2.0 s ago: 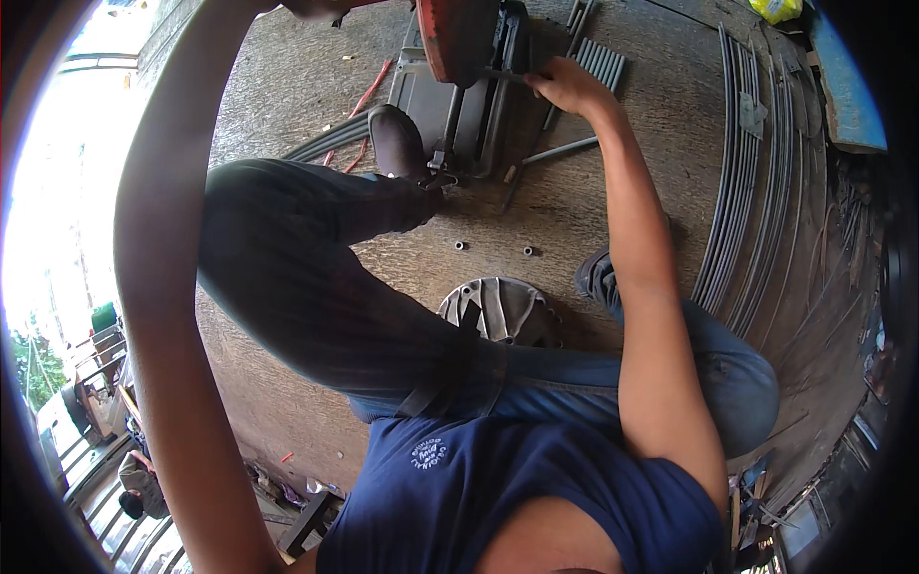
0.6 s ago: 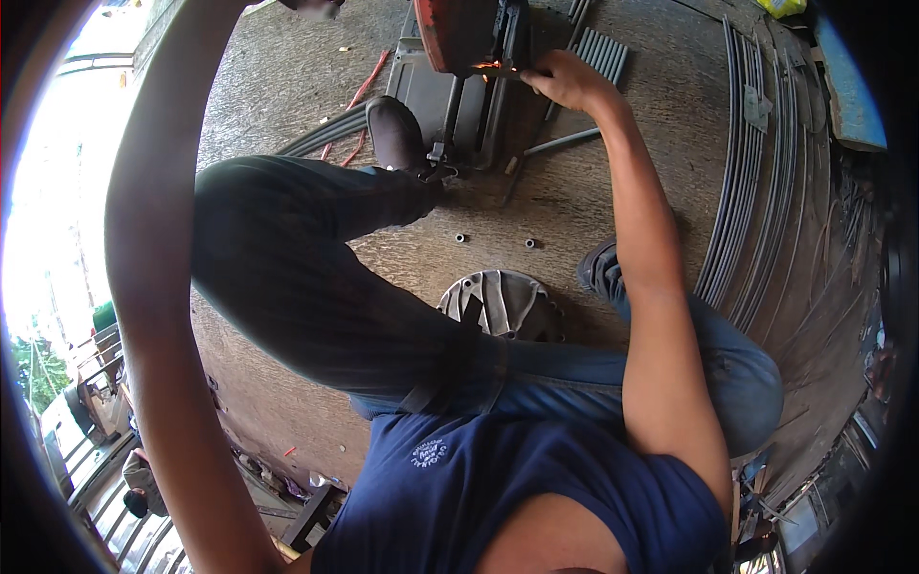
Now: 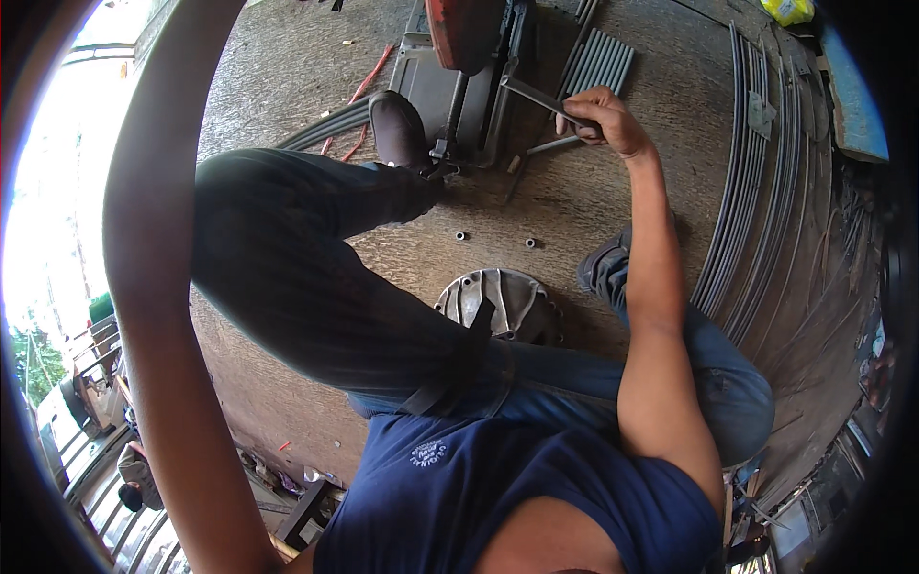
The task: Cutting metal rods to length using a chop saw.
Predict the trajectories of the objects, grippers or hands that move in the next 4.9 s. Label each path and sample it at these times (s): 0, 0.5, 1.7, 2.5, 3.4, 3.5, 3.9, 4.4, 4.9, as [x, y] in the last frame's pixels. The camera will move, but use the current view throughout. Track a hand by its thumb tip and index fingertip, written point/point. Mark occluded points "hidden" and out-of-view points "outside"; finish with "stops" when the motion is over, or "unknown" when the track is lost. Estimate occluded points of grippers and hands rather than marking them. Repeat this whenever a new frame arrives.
short grey metal rod: [551, 105] [542, 85] [520, 66] [553, 95] [531, 70] [533, 71] [529, 74] [499, 127] [554, 105]
right hand: [565, 104]/[561, 129] [546, 83]/[560, 104] [525, 58]/[534, 58] [570, 99]/[570, 125] [531, 67]/[549, 82] [531, 69]/[549, 83] [531, 73]/[537, 79] [518, 123]/[530, 146] [574, 105]/[573, 134]

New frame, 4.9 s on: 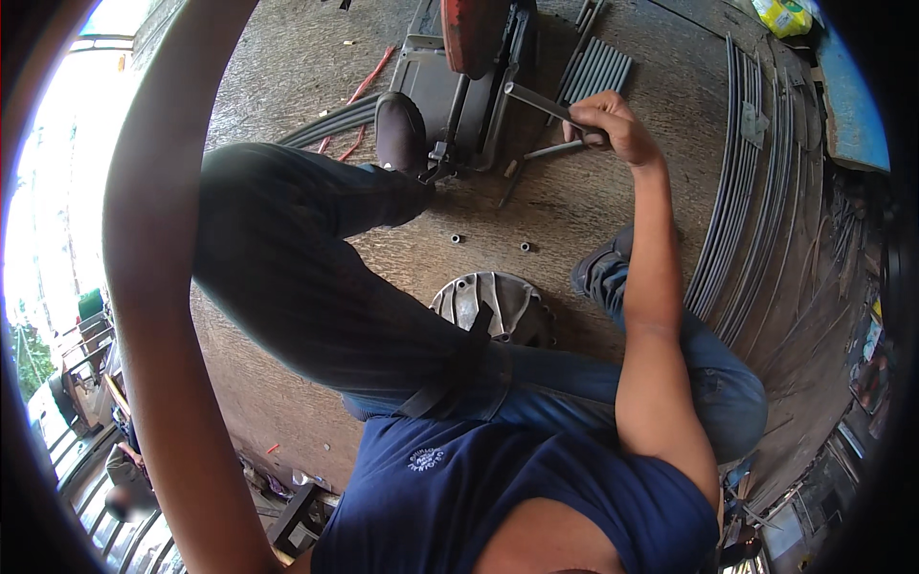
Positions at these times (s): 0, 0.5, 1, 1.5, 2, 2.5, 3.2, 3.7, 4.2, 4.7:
short grey metal rod: [556, 110] [542, 59] [537, 71] [518, 139] [555, 123] [551, 68] [540, 81] [566, 143] [559, 141] [537, 134]
red chop saw head: [472, 32] [471, 31] [472, 32] [473, 31] [473, 16] [475, 11] [474, 21] [476, 21] [473, 24] [470, 26]
right hand: [576, 112]/[574, 140] [541, 56]/[557, 70] [531, 65]/[553, 76] [535, 137]/[539, 165] [575, 133]/[568, 156] [550, 71]/[555, 69] [530, 82]/[532, 79] [553, 135]/[543, 134] [567, 124]/[552, 114] [533, 123]/[530, 120]

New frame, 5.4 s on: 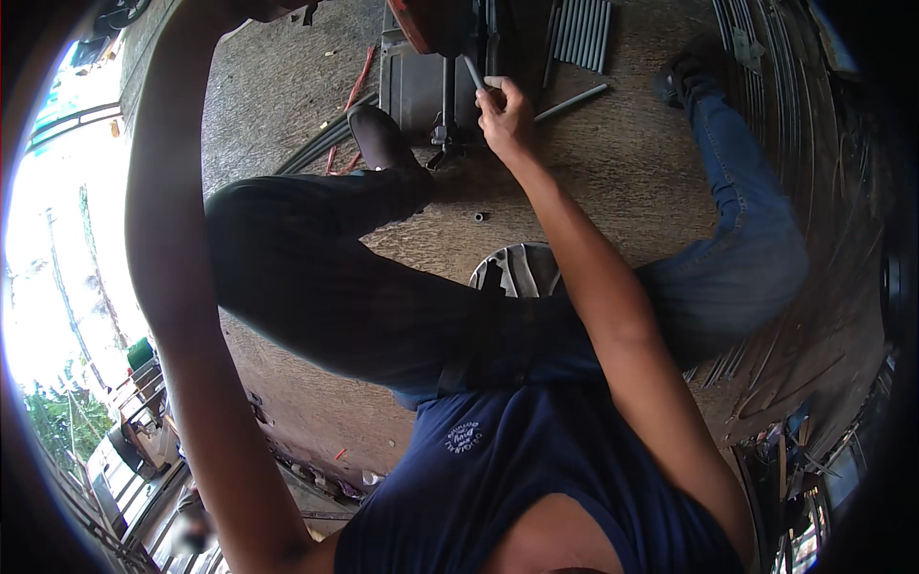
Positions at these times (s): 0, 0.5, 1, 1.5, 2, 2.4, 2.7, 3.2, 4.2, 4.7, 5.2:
right hand: [477, 92]/[482, 85] [473, 96]/[477, 91] [475, 96]/[476, 94] [474, 96]/[478, 99] [475, 94]/[474, 112] [476, 90]/[467, 106] [470, 89]/[474, 110] [475, 85]/[460, 101] [466, 92]/[468, 99] [463, 91]/[463, 104] [467, 88]/[459, 93]

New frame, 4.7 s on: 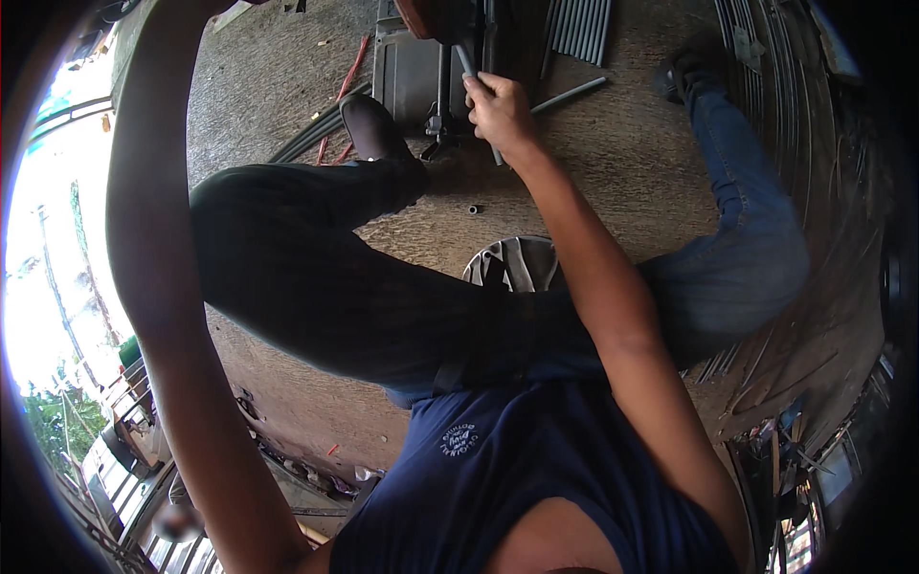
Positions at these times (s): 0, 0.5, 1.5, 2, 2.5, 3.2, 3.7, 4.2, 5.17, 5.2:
short grey metal rod: [481, 102] [476, 104] [514, 97] [509, 91] [507, 89] [510, 88] [507, 90] [502, 91] [498, 97] [498, 97]
right hand: [460, 80]/[460, 93] [465, 76]/[456, 82] [515, 90]/[500, 80] [495, 79]/[500, 97] [492, 73]/[498, 74] [495, 76]/[502, 68] [487, 74]/[494, 71] [482, 73]/[494, 83] [477, 77]/[480, 79] [476, 76]/[480, 76]

